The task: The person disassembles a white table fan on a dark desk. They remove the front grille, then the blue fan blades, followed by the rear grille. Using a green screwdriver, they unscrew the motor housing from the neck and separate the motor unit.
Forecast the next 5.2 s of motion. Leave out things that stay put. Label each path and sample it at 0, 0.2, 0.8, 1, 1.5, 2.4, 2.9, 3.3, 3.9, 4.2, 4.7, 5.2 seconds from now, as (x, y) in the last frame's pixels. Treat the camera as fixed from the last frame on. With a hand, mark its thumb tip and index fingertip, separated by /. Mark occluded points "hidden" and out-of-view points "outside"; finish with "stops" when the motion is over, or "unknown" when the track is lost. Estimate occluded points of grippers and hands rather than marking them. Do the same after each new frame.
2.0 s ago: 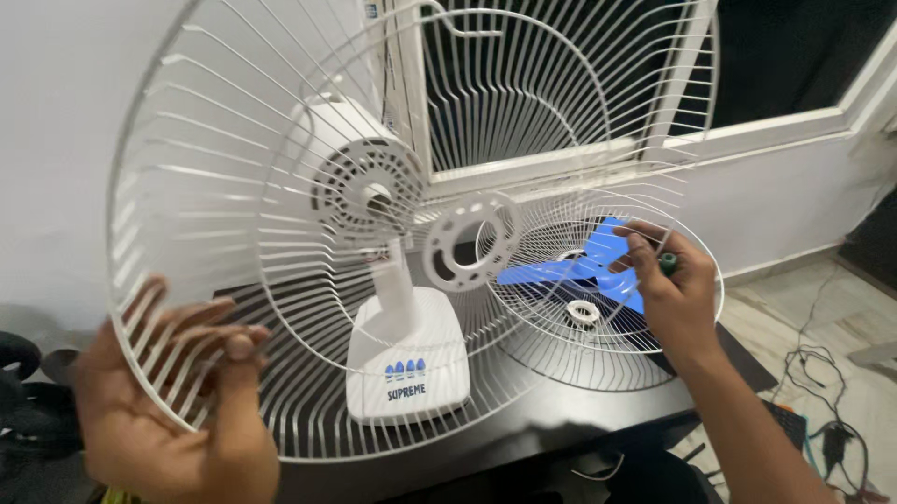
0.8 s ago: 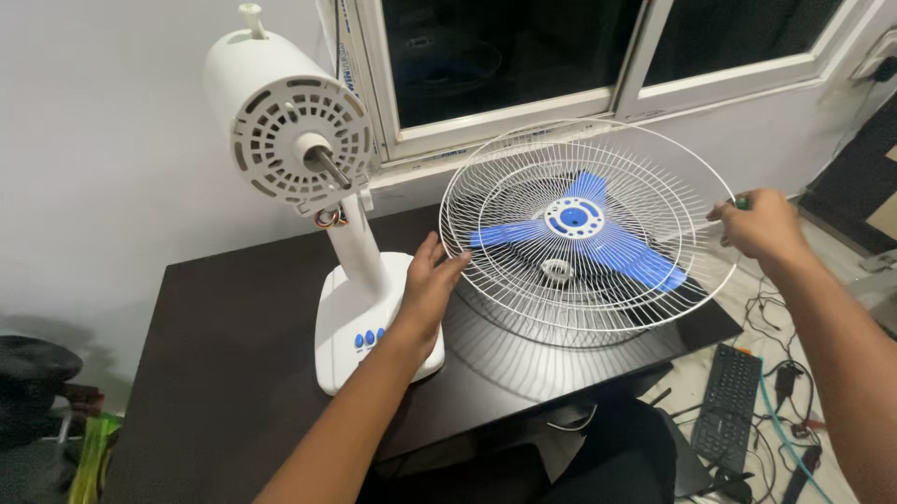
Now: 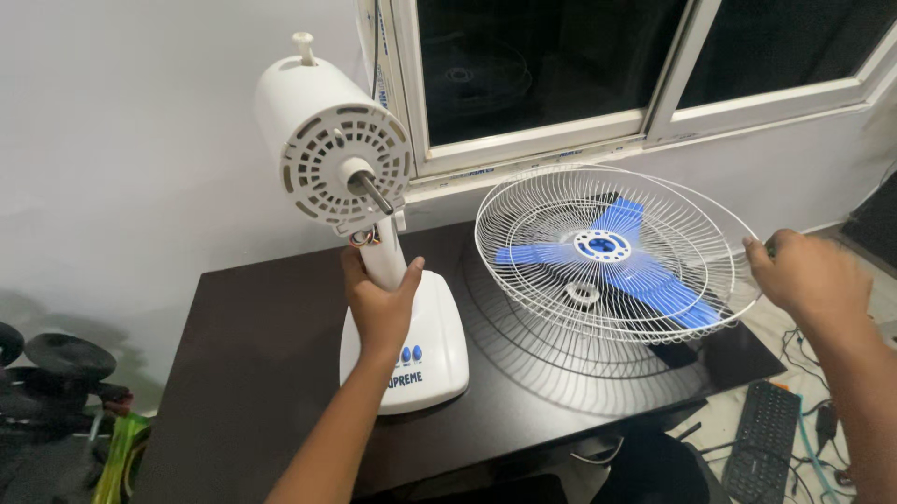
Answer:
white table fan body: (381, 256) (380, 253) (350, 276) (312, 291) (294, 316) (313, 298) (297, 291) (319, 282) (324, 287) (332, 282) (337, 279) (344, 281)
green screwdriver: (769, 248) (728, 244) (454, 217) (424, 224) (461, 328) (456, 316) (467, 319) (474, 320) (483, 323) (484, 317) (492, 314) (497, 322)
left hand: (418, 260)/(367, 236) (414, 251)/(372, 231) (382, 286)/(357, 255) (347, 298)/(328, 258) (298, 339)/(306, 291) (296, 313)/(314, 282) (359, 310)/(362, 272) (414, 298)/(396, 285) (422, 305)/(407, 290) (421, 308)/(406, 292) (424, 308)/(408, 293) (431, 312)/(410, 298)
right hand: (750, 245)/(777, 250) (725, 242)/(752, 227) (431, 280)/(387, 131) (407, 282)/(314, 152) (415, 359)/(438, 237) (410, 336)/(450, 254) (414, 328)/(450, 257) (430, 327)/(452, 258) (465, 325)/(475, 291) (462, 316)/(473, 288) (465, 306)/(478, 292) (471, 308)/(478, 289)

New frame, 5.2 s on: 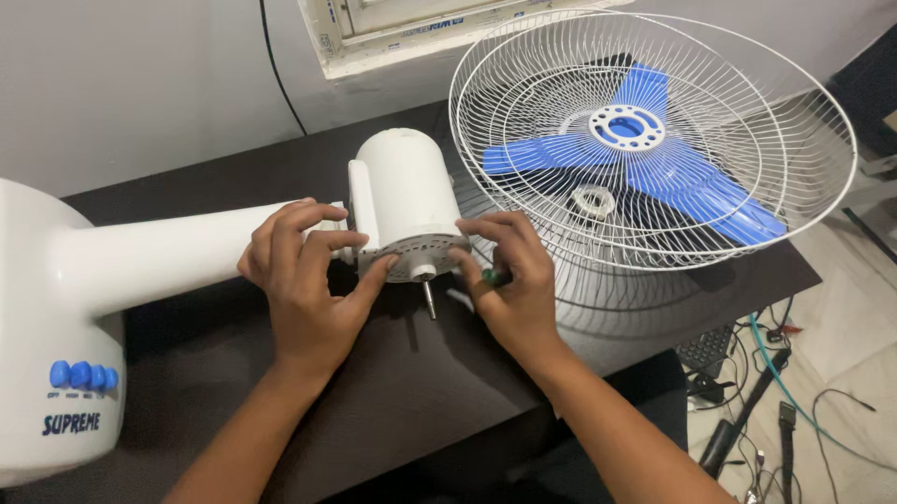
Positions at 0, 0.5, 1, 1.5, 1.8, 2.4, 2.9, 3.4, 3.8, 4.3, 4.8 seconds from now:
white table fan body: (224, 245) (220, 247) (222, 251) (219, 247) (216, 249) (208, 247) (204, 239) (191, 247) stops
green screwdriver: (491, 276) (503, 257) (486, 253) (487, 243) (491, 248) (502, 274) (485, 265) (457, 240) (457, 236) (488, 259) (496, 259)
left hand: (392, 263)/(359, 246) (392, 264)/(358, 250) (397, 267)/(357, 228) (392, 264)/(360, 216) (395, 264)/(362, 215) (389, 255)/(347, 225) (368, 257)/(350, 235) (371, 256)/(344, 248) (374, 262)/(348, 255) (395, 258)/(363, 222) (433, 266)/(423, 197)
right hand: (452, 254)/(462, 226) (460, 247)/(453, 223) (431, 261)/(460, 233) (431, 256)/(467, 241) (433, 258)/(463, 238) (455, 249)/(463, 223) (443, 246)/(449, 202) (409, 250)/(437, 214) (405, 256)/(443, 214) (439, 243)/(447, 210) (452, 239)/(449, 216)

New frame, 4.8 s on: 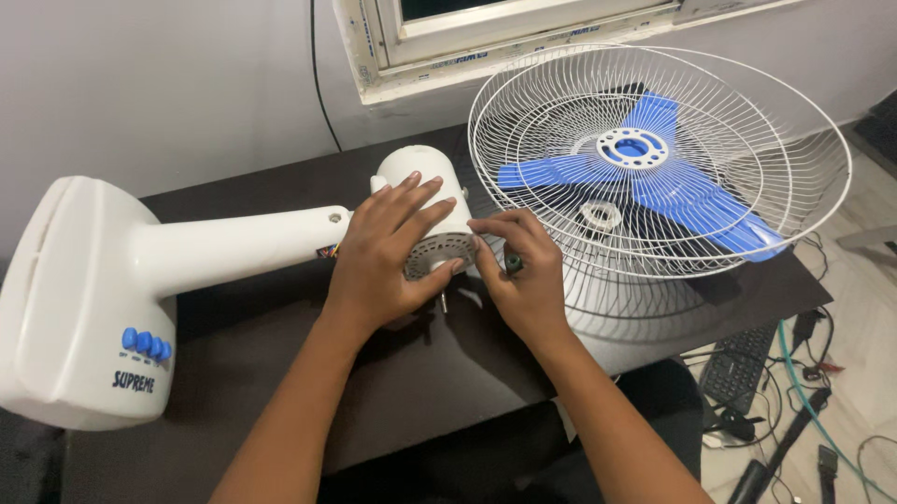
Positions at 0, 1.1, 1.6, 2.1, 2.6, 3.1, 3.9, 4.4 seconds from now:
green screwdriver: (513, 262) (502, 248) (490, 262) (475, 280) (474, 277) (496, 271) (534, 271) (514, 259)
left hand: (457, 267)/(450, 206) (455, 269)/(453, 207) (377, 283)/(366, 267) (391, 277)/(374, 285) (389, 285)/(370, 296) (384, 289)/(355, 296) (414, 289)/(436, 199) (382, 259)/(398, 175)
right hand: (474, 244)/(473, 223) (462, 255)/(484, 241) (459, 248)/(482, 235) (453, 268)/(482, 247) (453, 272)/(482, 253) (459, 255)/(464, 233) (549, 250)/(516, 262) (497, 279)/(479, 258)

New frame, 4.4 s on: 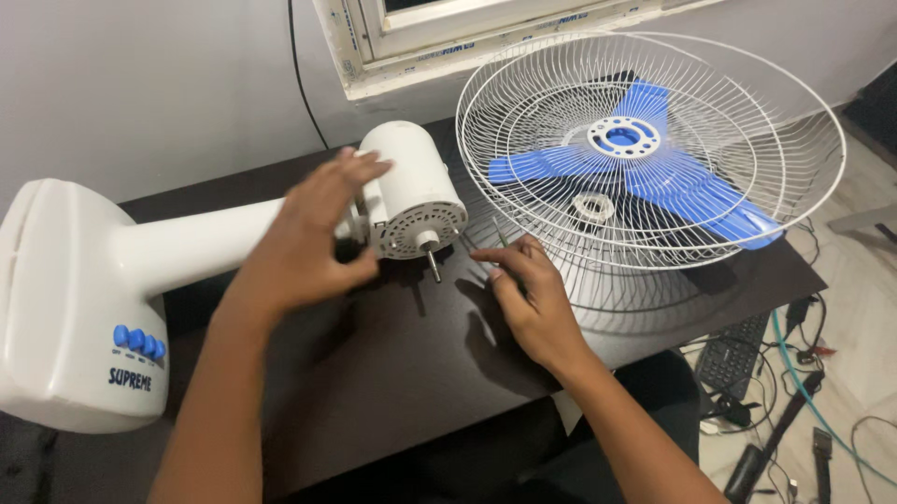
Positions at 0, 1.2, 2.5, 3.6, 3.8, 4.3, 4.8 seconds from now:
white table fan body: (231, 239) (225, 227) (251, 225) (264, 218) (269, 209) stops
green screwdriver: (507, 249) (391, 210) (494, 248) (504, 207) stops
left hand: (373, 254)/(386, 167) (358, 191)/(348, 190) (419, 242)/(396, 213) (435, 248)/(427, 195) (435, 247)/(428, 198) (433, 248)/(430, 201) (436, 247)/(428, 228)
right hand: (490, 270)/(471, 250) (391, 269)/(390, 243) (462, 244)/(475, 205) (453, 249)/(468, 230) (450, 254)/(467, 233) (459, 253)/(468, 235) (460, 255)/(471, 234)

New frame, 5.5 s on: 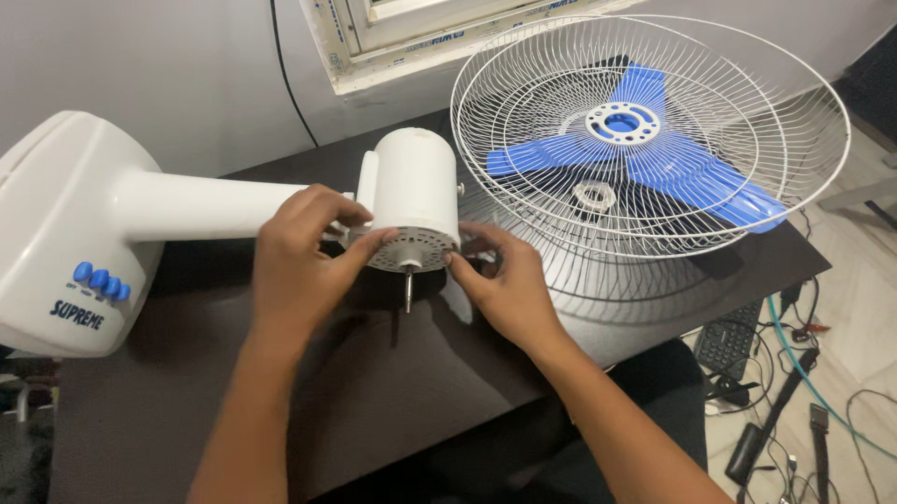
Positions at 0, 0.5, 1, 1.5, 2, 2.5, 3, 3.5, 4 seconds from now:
white table fan body: (238, 207) (229, 203) (225, 205) (224, 217) (206, 266) (209, 280) (204, 273) (211, 274) (214, 273)
green screwdriver: (485, 256) (484, 264) (489, 260) (482, 259) (474, 259) (486, 236) (493, 245) (468, 228) (471, 225)
left hand: (392, 233)/(365, 220) (379, 217)/(348, 222) (377, 218)/(345, 228) (383, 263)/(342, 243) (401, 265)/(359, 256) (395, 258)/(367, 251) (386, 193)/(358, 193) (423, 179)/(411, 172) (423, 175)/(409, 171)
right hand: (447, 258)/(455, 225) (440, 258)/(456, 221) (435, 259)/(452, 214) (429, 261)/(449, 217) (432, 248)/(447, 216) (480, 238)/(484, 217) (469, 241)/(465, 217) (468, 233)/(462, 219) (474, 230)/(464, 219)

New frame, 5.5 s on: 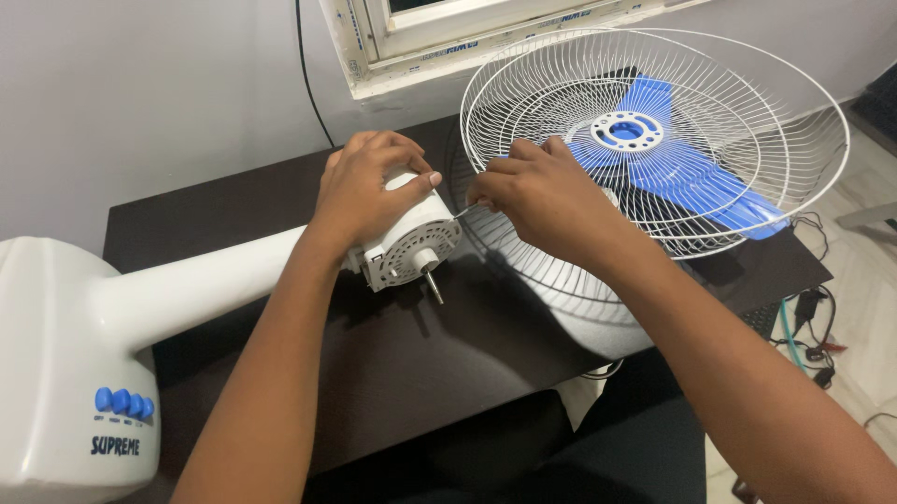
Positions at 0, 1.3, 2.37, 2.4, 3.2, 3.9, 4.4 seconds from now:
green screwdriver: (472, 207) (552, 195) (493, 269) (492, 268) (477, 257) hidden hidden
right hand: (488, 206)/(478, 201) (465, 230)/(469, 225) (467, 263)/(460, 242) stops

